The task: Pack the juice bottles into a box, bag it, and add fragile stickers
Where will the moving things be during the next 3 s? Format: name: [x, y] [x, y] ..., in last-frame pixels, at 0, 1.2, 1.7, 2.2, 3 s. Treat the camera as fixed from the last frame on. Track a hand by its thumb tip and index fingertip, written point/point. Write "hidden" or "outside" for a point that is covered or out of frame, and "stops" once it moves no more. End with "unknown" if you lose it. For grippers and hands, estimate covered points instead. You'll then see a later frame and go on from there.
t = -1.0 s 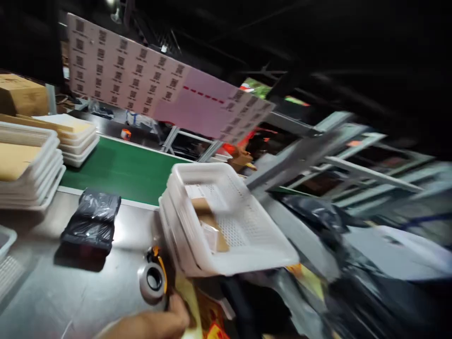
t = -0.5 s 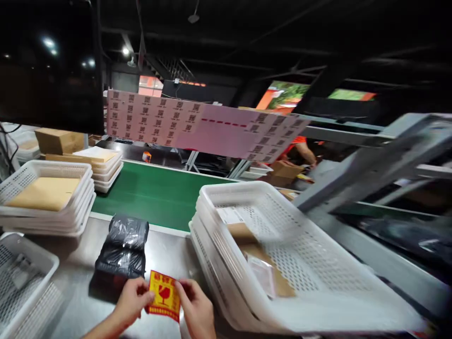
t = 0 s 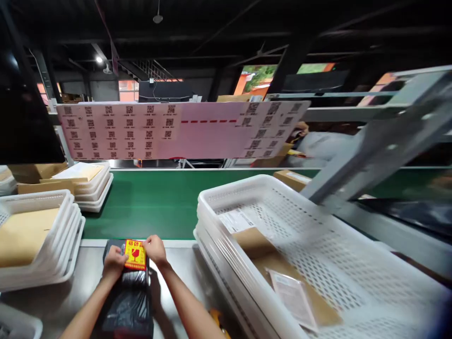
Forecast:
yellow and red fragile sticker: [135, 254] [121, 257] [128, 253] stops
left hand: [126, 255]/[122, 254] outside unknown
right hand: [147, 242]/[144, 246] [127, 261]/[127, 250] unknown

